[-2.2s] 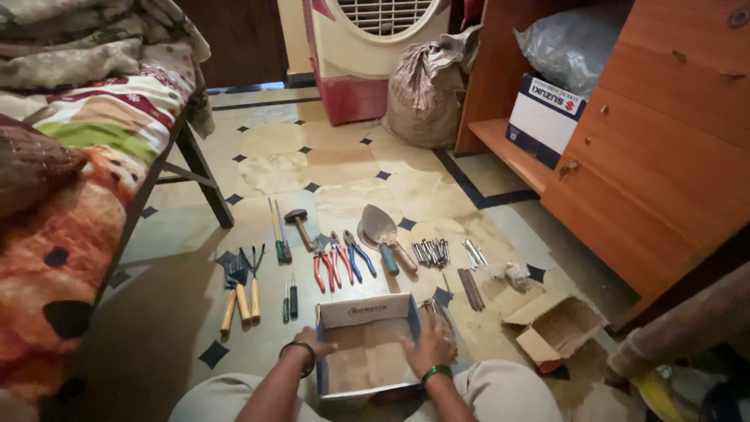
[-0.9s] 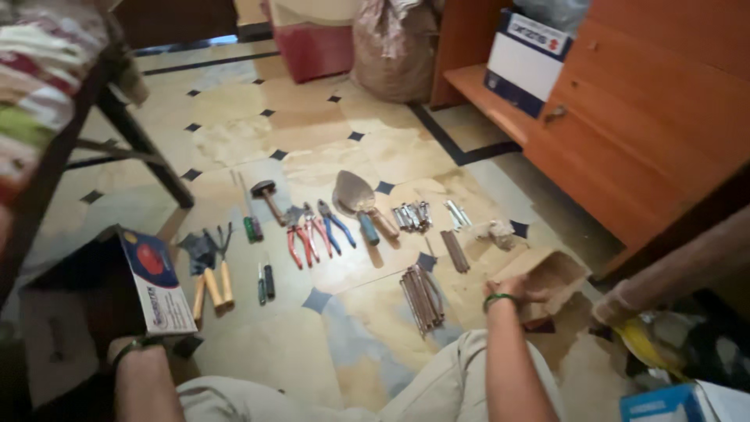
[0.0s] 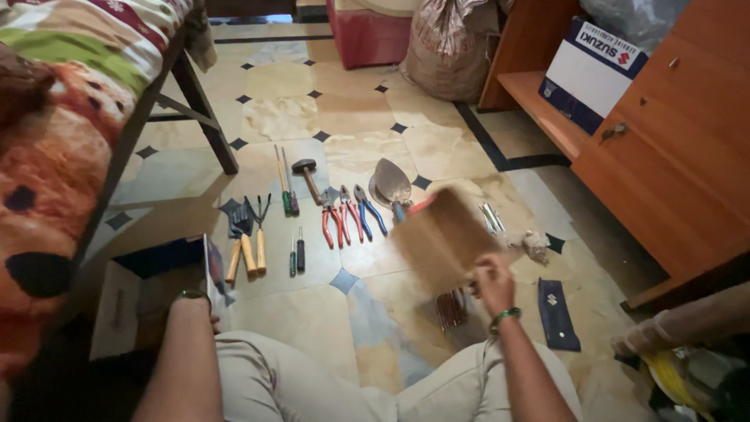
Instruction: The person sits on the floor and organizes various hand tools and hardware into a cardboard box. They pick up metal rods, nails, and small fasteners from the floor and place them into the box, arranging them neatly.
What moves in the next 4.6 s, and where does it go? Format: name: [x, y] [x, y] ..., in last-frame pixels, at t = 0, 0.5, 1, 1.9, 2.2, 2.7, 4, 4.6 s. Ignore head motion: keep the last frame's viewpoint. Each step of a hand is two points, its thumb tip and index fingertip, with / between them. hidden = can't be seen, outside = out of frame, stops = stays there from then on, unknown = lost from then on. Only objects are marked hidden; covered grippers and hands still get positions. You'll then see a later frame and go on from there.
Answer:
small brown cardboard box: [445, 240] [367, 327] [362, 324] [364, 307] [364, 307] [362, 314] [355, 318] [355, 318]
left hand: [184, 244]/[161, 252] [290, 249]/[261, 232] [368, 288]/[353, 274] [356, 253]/[348, 260] [343, 251]/[344, 265] [331, 251]/[331, 267] [346, 250]/[336, 261] [357, 284]/[345, 276]
right hand: [479, 270]/[478, 263] [418, 299]/[409, 292] [439, 269]/[435, 271] [375, 298]/[376, 291] [384, 295]/[390, 308] [388, 288]/[397, 301] [470, 275]/[469, 282] [461, 279]/[463, 282]

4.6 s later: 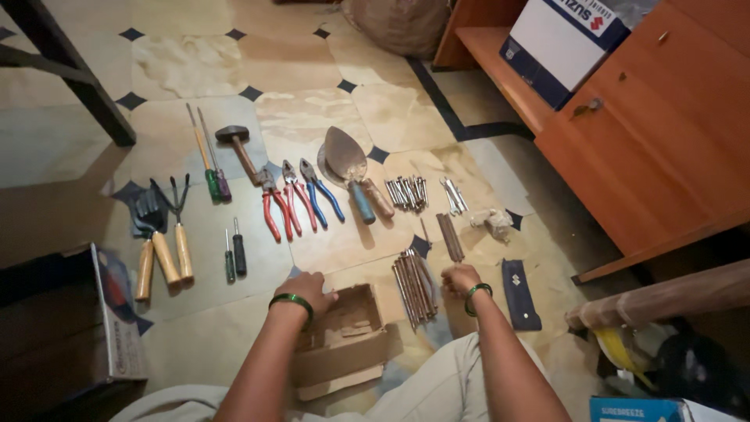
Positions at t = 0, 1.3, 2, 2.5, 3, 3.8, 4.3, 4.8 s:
few long metal nails, one bent: [424, 284] [425, 283] [373, 309] [317, 337] [326, 336] stops
small bunch of long metal nails: hidden hidden hidden hidden hidden [417, 287] [417, 289] [417, 269]
left hand: [337, 297]/[319, 286] [337, 293]/[318, 282] [299, 271]/[285, 266] [300, 275]/[287, 272] [297, 283]/[288, 283] [297, 261]/[281, 267] stops
right hand: [441, 271]/[443, 274] [421, 279]/[427, 277] [373, 299]/[364, 292] [341, 329]/[330, 322] [351, 311]/[348, 307] [413, 298]/[428, 287] [418, 293]/[430, 284] [418, 277]/[424, 271]

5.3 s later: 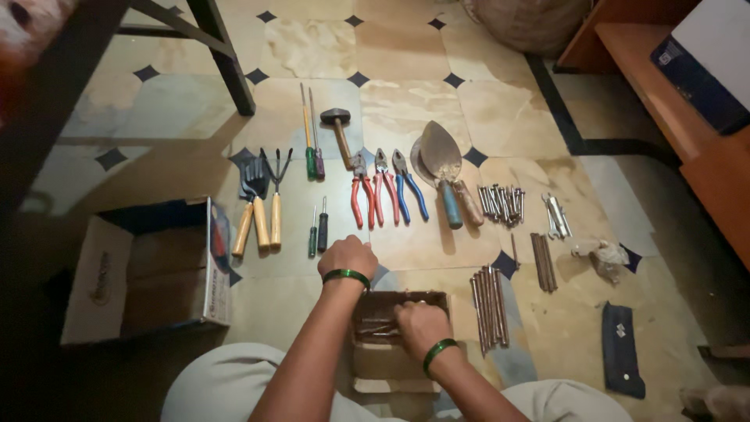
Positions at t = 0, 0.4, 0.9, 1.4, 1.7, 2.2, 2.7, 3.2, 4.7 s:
bunch of long rusty nails: hidden hidden [493, 306] [493, 306] [493, 306] [493, 308] [488, 308] [488, 307] [380, 327]
left hand: [368, 245]/[356, 249] [369, 246]/[358, 253] [375, 256]/[362, 261] [373, 344]/[372, 336] [373, 338]/[373, 328] [380, 346]/[380, 335] [405, 331]/[400, 320] [385, 294]/[372, 293] [362, 272]/[358, 272]
right hand: [399, 332]/[402, 319] [407, 314]/[402, 303] [523, 277]/[518, 273] [500, 309]/[510, 312] [502, 318]/[512, 320] [503, 321]/[510, 319] [498, 318]/[511, 313] [503, 311]/[513, 305] [405, 314]/[401, 308]

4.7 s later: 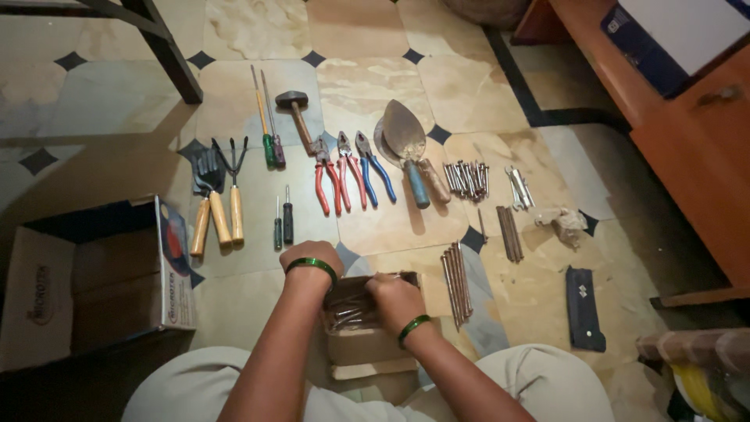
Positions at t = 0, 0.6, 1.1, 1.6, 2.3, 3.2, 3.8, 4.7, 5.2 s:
bunch of long rusty nails: [354, 312] [366, 314] [372, 315] [364, 313] [371, 315] [379, 324] stops
right hand: [377, 296]/[373, 291] [378, 310]/[374, 297] [375, 317]/[372, 299] [382, 298]/[377, 295] [388, 294]/[386, 295] [412, 297]/[404, 292] [462, 297]/[478, 292] [471, 299]/[480, 297] [470, 284]/[481, 278]

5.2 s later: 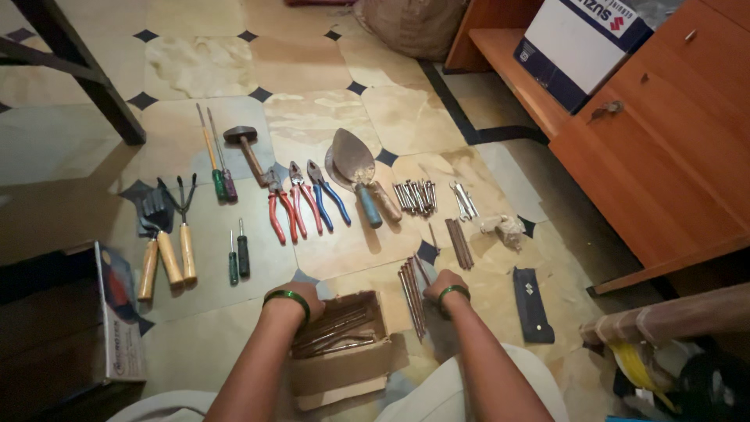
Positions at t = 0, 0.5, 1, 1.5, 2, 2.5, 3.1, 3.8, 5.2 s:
bunch of long rusty nails: [422, 291] [420, 289] [408, 256] [322, 326] [332, 328] [332, 328] [332, 328] [332, 328] hidden
bunch of long metal nails: [411, 301] [411, 301] [411, 301] [411, 301] [411, 301] [411, 301] [404, 287] [410, 279] [319, 310]
left hand: [318, 305]/[309, 302] [314, 303]/[308, 298] [302, 297]/[298, 295] unknown
right hand: [430, 293]/[440, 286] [427, 290]/[435, 285] [408, 263]/[407, 262] [346, 334]/[338, 328] [370, 307]/[358, 302] [407, 297]/[422, 286] [401, 295]/[418, 289] [412, 282]/[423, 277] [337, 341]/[325, 323]

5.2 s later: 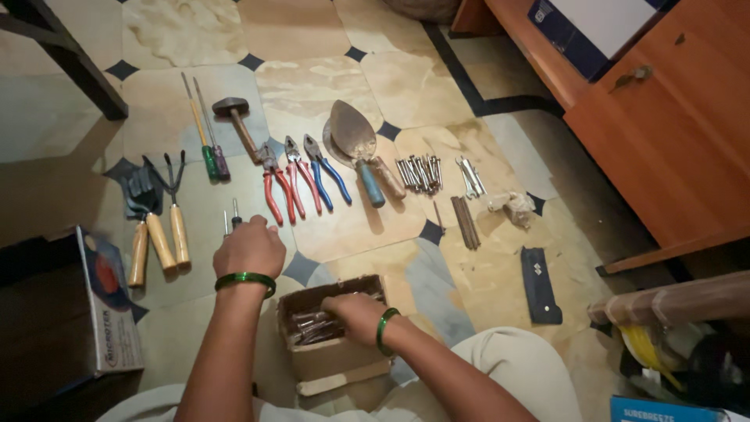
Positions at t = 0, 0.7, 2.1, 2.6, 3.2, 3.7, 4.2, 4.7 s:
bunch of long metal nails: [319, 319] [301, 318] [310, 313] [305, 317] [318, 306] [333, 297] [320, 290] [333, 312]
left hand: [271, 229]/[263, 230] [273, 230]/[267, 235] [290, 260]/[285, 259] [290, 262]/[287, 259] [339, 309]/[342, 283] [343, 296]/[340, 283] [336, 257]/[331, 257] [309, 315]/[298, 301]
right hand: [341, 329]/[328, 310] [348, 304]/[334, 292] [361, 302]/[356, 301] [359, 306]/[354, 302] [353, 291]/[348, 288] [355, 288]/[358, 266] [348, 298]/[344, 296] [364, 310]/[368, 319]

